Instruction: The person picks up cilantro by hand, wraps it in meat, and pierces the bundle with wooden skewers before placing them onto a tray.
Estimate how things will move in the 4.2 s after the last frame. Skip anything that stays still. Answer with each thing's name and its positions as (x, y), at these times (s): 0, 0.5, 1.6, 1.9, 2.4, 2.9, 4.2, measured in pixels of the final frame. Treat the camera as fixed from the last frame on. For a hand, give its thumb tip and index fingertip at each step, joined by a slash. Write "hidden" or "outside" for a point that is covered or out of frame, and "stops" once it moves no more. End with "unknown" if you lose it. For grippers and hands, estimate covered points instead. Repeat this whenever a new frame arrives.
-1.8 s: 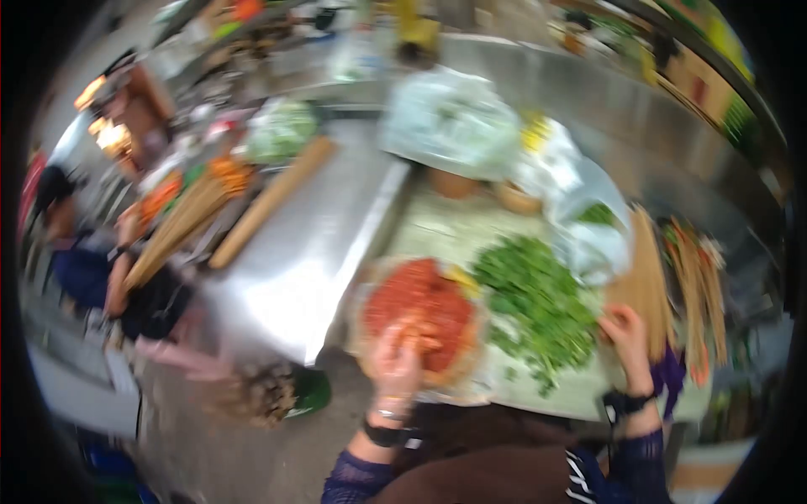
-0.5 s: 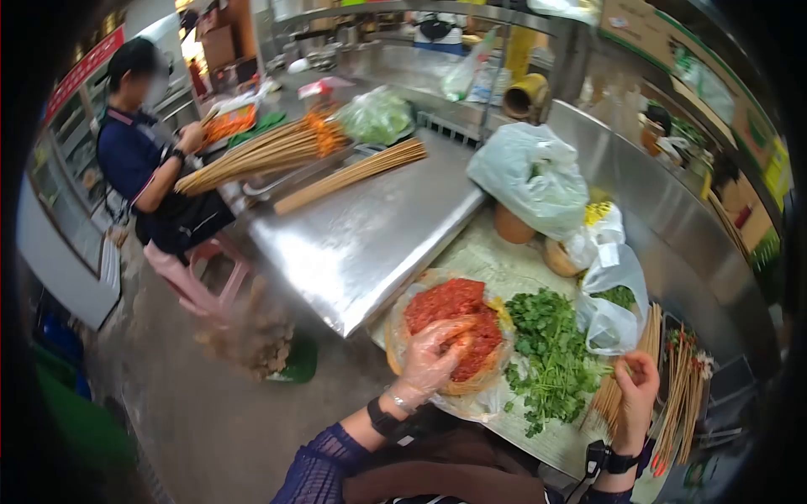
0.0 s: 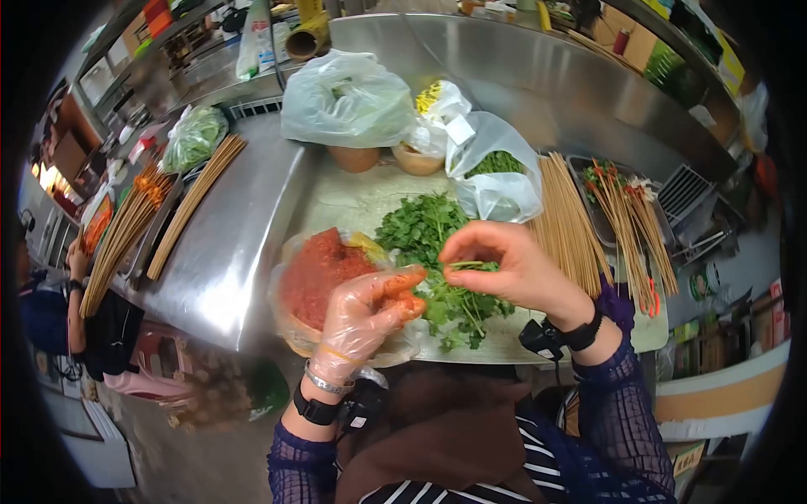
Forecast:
cilantro sprig: (472, 267) (458, 289) (421, 301) (425, 307) (418, 290) (416, 346) (420, 344)
red marinated meat slice: hidden hidden hidden hidden hidden (291, 294) (315, 286)
left hand: (416, 307)/(415, 277) (421, 303)/(422, 297) (396, 303)/(393, 298) (403, 306)/(398, 300) (321, 311)/(313, 295) (298, 298)/(295, 287) (319, 282)/(315, 270)
right hand: (454, 280)/(449, 260) (444, 297)/(445, 283) (426, 308)/(408, 268) (423, 316)/(418, 302) (444, 285)/(441, 278) (437, 338)/(436, 332) (440, 336)/(437, 330)

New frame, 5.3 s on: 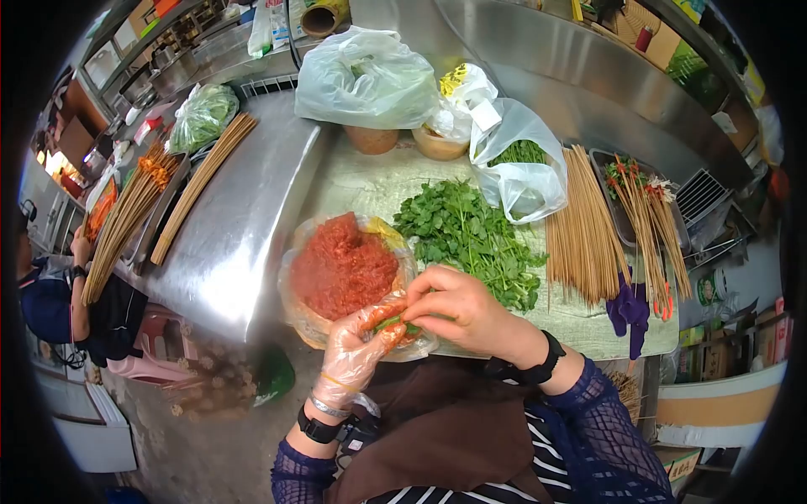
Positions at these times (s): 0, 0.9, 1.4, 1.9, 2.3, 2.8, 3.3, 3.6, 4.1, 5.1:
cilantro sprig: (393, 324) (383, 297) (382, 292) (380, 291) (377, 291) (377, 293) (378, 292) (378, 292) (379, 292) (377, 281)
red marinated meat slice: (391, 315) (372, 292) (370, 289) (366, 293) (363, 296) (363, 298) (365, 297) (365, 298) (366, 297) (365, 287)
pair of wooden skewers: hidden hidden hidden (586, 250) (545, 259) (525, 285) (521, 292) (529, 288) (541, 296) (540, 287)
left hand: (398, 326)/(402, 304) (369, 301)/(370, 285) (365, 298)/(365, 284) (366, 295)/(367, 282) (361, 299)/(364, 279) (362, 300)/(363, 280) (363, 301)/(367, 284) (366, 299)/(367, 283) (364, 299)/(365, 281) (365, 295)/(361, 277)
right hand: (419, 324)/(415, 316) (514, 259)/(515, 254) (582, 233)/(587, 240) (596, 227)/(594, 227) (561, 245)/(547, 236) (536, 257)/(525, 264) (537, 267)/(523, 279) (549, 268)/(530, 275) (560, 272)/(540, 278) (499, 268)/(484, 277)

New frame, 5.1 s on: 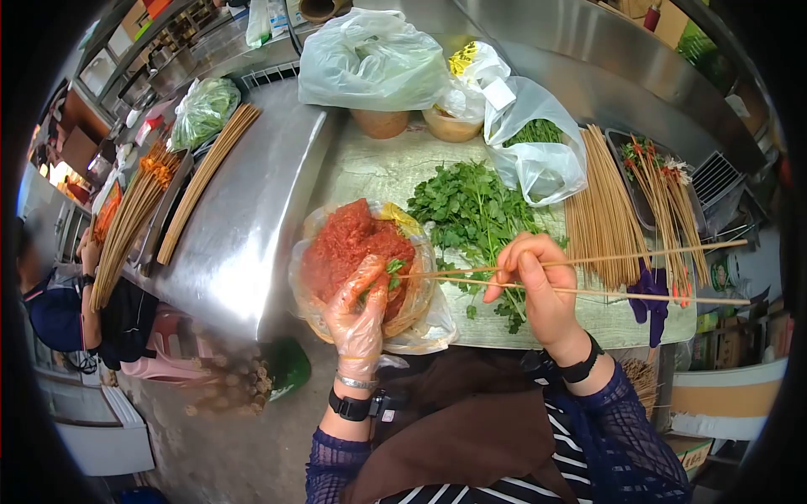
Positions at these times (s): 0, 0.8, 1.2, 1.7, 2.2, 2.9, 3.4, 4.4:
cilantro sprig: (393, 271) (374, 263) (382, 265) (392, 264) (392, 264) (377, 263) stops
pair of wooden skewers: (570, 276) (551, 273) (550, 282) (532, 286) (531, 361) (517, 367) (514, 374) (487, 313)
left hand: (381, 286)/(376, 268) (361, 282)/(360, 261) (374, 288)/(371, 262) (382, 290)/(377, 262) (386, 291)/(376, 269) (367, 289)/(361, 266) (368, 290)/(360, 268) (363, 287)/(320, 251)
right hand: (526, 255)/(510, 266) (542, 252)/(513, 260) (536, 265)/(517, 276) (527, 263)/(505, 272) (467, 331)/(465, 325) (433, 332)/(430, 323) (425, 338)/(410, 316) (480, 325)/(467, 306)

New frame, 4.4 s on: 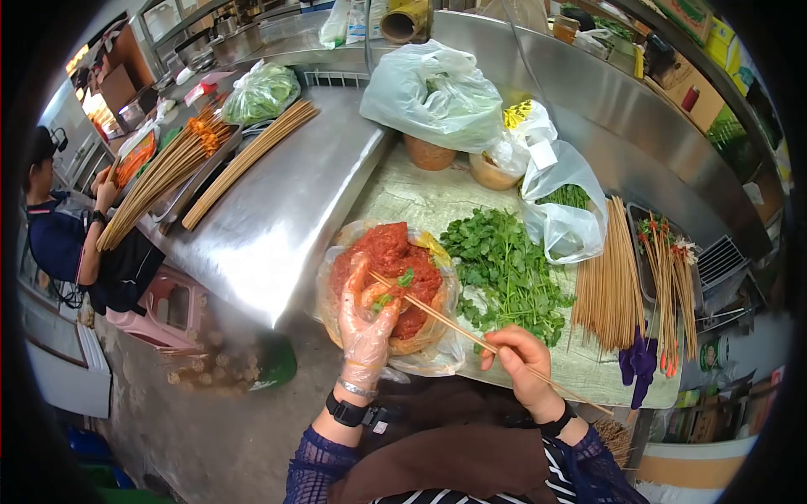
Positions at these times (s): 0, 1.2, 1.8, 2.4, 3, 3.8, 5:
cilantro sprig: (398, 286) (657, 218) (657, 218) (657, 218) (657, 218) (657, 218) hidden
red marinated meat slice: (393, 291) (656, 225) (656, 225) (656, 225) (656, 225) (656, 225) hidden
pair of wooden skewers: (494, 350) (662, 284) (662, 284) (662, 284) (662, 284) (662, 284) hidden
cilantro sprig: hidden hidden hidden (578, 221) (541, 260) (565, 203) (492, 305)
left hand: (398, 303)/(363, 261) (402, 294)/(367, 254) (399, 296)/(372, 260) (393, 297)/(374, 264) (389, 297)/(374, 266) (390, 296)/(378, 269) (433, 318)/(433, 288)
right hand: (496, 356)/(487, 338) (688, 278)/(681, 266) (594, 278)/(587, 278) (575, 236)/(568, 233) (542, 268)/(544, 269) (565, 233)/(558, 233) (501, 302)/(499, 297)

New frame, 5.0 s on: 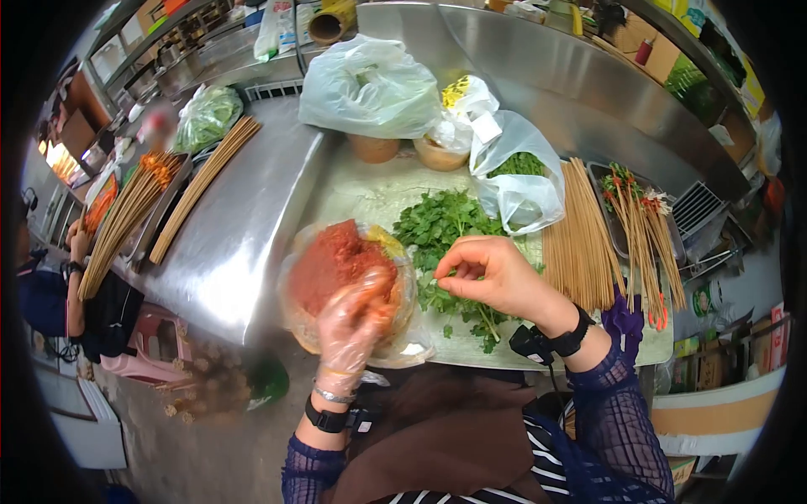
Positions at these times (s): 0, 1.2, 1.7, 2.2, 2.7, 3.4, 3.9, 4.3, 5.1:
cilantro sprig: (439, 289) (439, 321) (442, 321) (436, 325) (439, 327) (437, 329) stops
left hand: (385, 310)/(379, 280) (352, 306)/(334, 274) (348, 308)/(340, 286) (348, 306)/(341, 288) (347, 306)/(347, 289) (296, 297)/(293, 288) (326, 259)/(328, 244) (321, 254)/(316, 253) (321, 265)/(316, 257)
right hand: (447, 283)/(445, 279) (450, 323)/(456, 308) (452, 321)/(459, 311) (447, 323)/(455, 314) (450, 328)/(454, 319) stops

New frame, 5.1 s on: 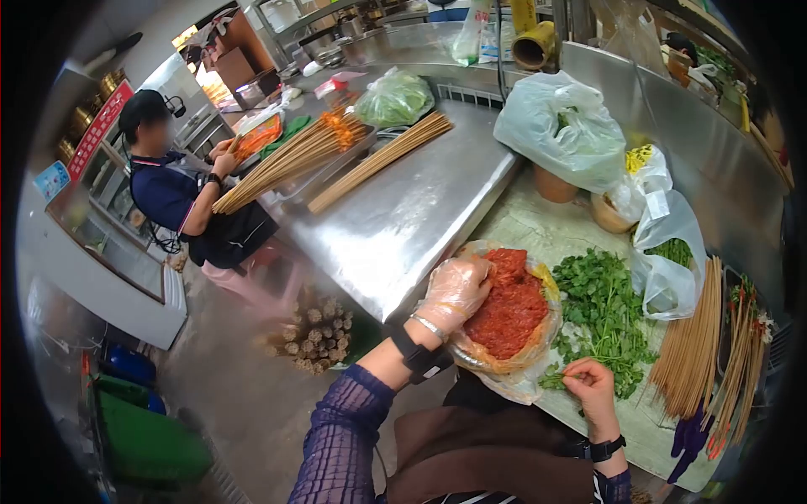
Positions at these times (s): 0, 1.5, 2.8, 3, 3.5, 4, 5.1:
cilantro sprig: (554, 377) (573, 371) (529, 323) (527, 324) (528, 329) (525, 299) (540, 337)
red marinated meat slice: (485, 273) (504, 281) (517, 321) (515, 321) (516, 328) (513, 312) (525, 341)
pair of wooden skewers: hidden hidden hidden hidden (707, 345) (619, 335) (648, 338)
left hand: (488, 282)/(485, 273) (504, 288)/(508, 277) (514, 329)/(516, 315) (510, 331)/(513, 318) (509, 335)/(513, 321) (505, 314)/(504, 296) (524, 350)/(529, 327)
right hand: (564, 382)/(570, 376) (586, 377)/(589, 368) (685, 327)/(688, 322) (695, 343)/(703, 342) (705, 341)/(704, 347) (618, 337)/(614, 332) (632, 329)/(611, 338)

